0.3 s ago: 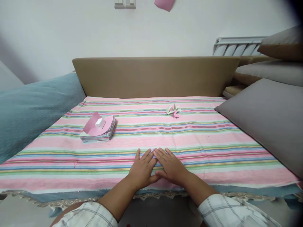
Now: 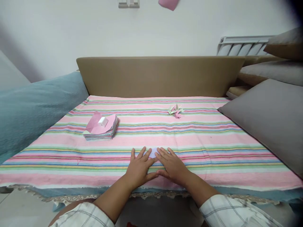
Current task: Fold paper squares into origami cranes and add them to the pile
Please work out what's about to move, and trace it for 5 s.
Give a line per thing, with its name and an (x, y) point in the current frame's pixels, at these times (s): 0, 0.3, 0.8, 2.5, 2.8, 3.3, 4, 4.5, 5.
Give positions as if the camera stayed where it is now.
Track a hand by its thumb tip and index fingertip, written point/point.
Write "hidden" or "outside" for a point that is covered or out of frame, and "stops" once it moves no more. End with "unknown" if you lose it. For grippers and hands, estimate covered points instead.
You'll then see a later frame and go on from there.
lavender folded origami paper: (153, 153) (151, 153) (147, 153) (161, 153) stops
left hand: (158, 175)/(158, 158) (147, 170)/(145, 157) (167, 170)/(163, 147) (164, 182)/(159, 154) stops

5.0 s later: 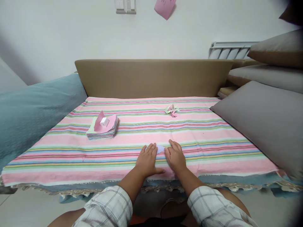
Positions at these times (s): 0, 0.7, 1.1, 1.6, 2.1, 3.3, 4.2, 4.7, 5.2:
right hand: (166, 149)/(165, 150) (167, 149)/(166, 149) (159, 154)/(158, 144) (165, 150)/(165, 148) (166, 150)/(165, 152) (162, 155)/(159, 153) (162, 154)/(159, 152) (159, 152)/(159, 152) (159, 150)/(161, 152)

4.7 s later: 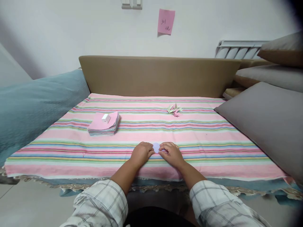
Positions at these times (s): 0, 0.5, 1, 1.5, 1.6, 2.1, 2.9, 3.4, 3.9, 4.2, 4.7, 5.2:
left hand: (154, 151)/(154, 153) (154, 149)/(153, 151) (153, 149)/(155, 148) (152, 151)/(158, 149) (151, 151)/(159, 150) (152, 152)/(156, 151) (152, 150)/(149, 148) (158, 155)/(157, 151) (155, 154)/(157, 155) (155, 155)/(157, 153) (155, 152)/(153, 154) (154, 152)/(153, 154)
right hand: (159, 152)/(159, 151) (160, 149)/(161, 151) (160, 148)/(162, 149) (163, 149)/(159, 149) (163, 149)/(158, 150) (166, 151)/(159, 152) (164, 155)/(156, 153) (164, 154)/(159, 152) (163, 156)/(160, 154) (160, 155)/(160, 154) (160, 152)/(160, 153) (160, 151)/(160, 153)

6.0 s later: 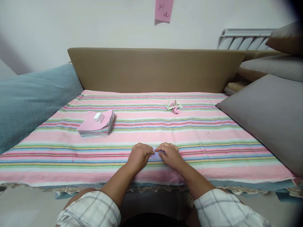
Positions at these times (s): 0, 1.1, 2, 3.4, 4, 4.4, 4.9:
left hand: (152, 153)/(155, 155) (151, 158)/(156, 157) (151, 159)/(158, 157) (151, 154)/(152, 154) (147, 148)/(148, 145) (154, 160)/(157, 154) (156, 165)/(159, 153)
right hand: (160, 153)/(154, 150) (165, 151)/(158, 151) (167, 156)/(160, 158) (159, 156)/(157, 154) (159, 151)/(159, 151) (159, 149)/(160, 150) (161, 144)/(163, 144)

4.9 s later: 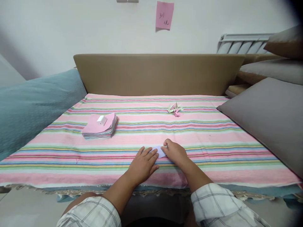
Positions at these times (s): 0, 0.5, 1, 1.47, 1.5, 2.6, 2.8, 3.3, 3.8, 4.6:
left hand: (158, 167)/(161, 155) (158, 159)/(160, 155) (159, 156)/(157, 155) (158, 151)/(156, 153) (158, 152)/(156, 153) (156, 152)/(160, 152) stops
right hand: (163, 146)/(165, 147) (163, 156)/(161, 155) (163, 153)/(163, 156) (162, 152)/(164, 155) (162, 151)/(165, 155) (167, 150)/(163, 150) (170, 154)/(161, 153) (168, 155)/(163, 156) (165, 154)/(161, 153) (164, 154)/(159, 152)

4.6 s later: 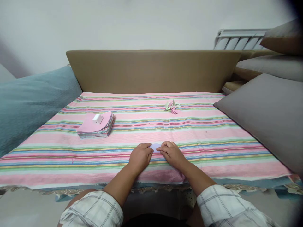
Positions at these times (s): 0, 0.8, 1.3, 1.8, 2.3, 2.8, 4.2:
left hand: (152, 152)/(154, 152) (150, 158)/(156, 153) (148, 156)/(149, 153) (152, 159)/(154, 152) (157, 159)/(155, 150) (156, 161)/(157, 149) (150, 153)/(149, 157)
right hand: (161, 151)/(156, 150) (160, 151)/(156, 150) (160, 151)/(155, 150) (169, 153)/(162, 152) (165, 154)/(158, 154) (166, 155)/(159, 154) (156, 151)/(157, 153)

